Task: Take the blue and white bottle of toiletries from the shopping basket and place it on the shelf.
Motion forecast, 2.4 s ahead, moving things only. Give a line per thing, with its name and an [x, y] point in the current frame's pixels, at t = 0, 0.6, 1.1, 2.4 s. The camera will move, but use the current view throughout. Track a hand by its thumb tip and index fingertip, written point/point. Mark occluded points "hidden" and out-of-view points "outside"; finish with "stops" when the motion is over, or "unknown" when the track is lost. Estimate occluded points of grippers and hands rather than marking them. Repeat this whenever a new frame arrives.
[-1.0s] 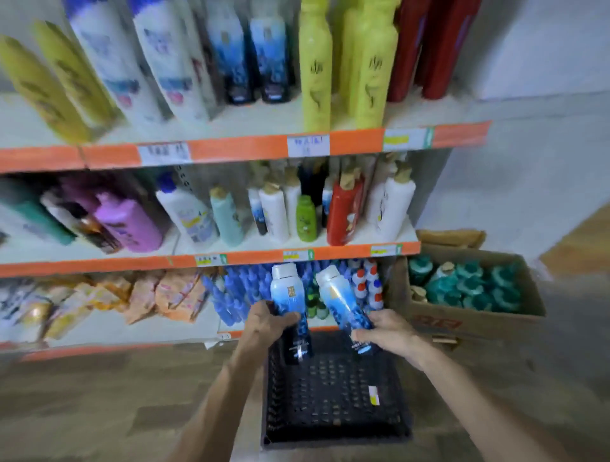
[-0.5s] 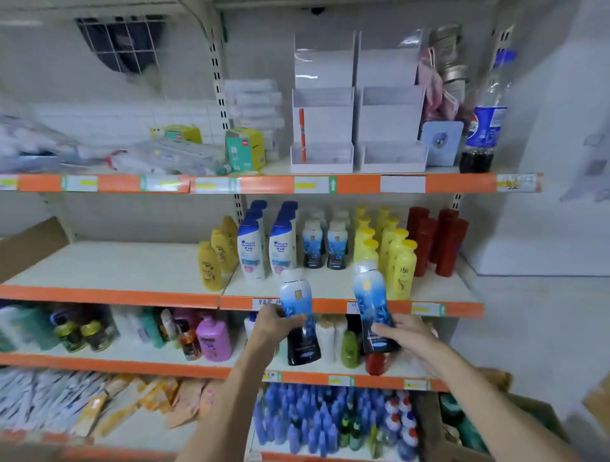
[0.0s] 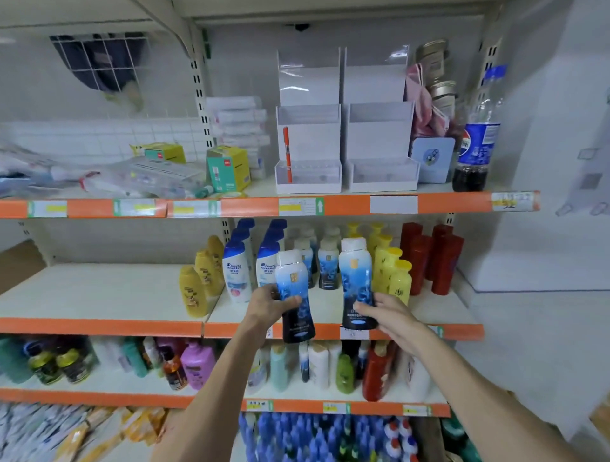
blue and white toiletry bottle: [295, 296] [293, 284] [297, 284] [301, 279]
blue and white toiletry bottle: [357, 284] [323, 276] [322, 287] [331, 279]
left hand: [300, 299]/[293, 294] [295, 291]/[289, 282] [298, 291]/[294, 282] [300, 286]/[297, 275]
right hand: [352, 306]/[353, 301] [319, 296]/[324, 287] [319, 303]/[326, 296] [320, 292]/[334, 284]

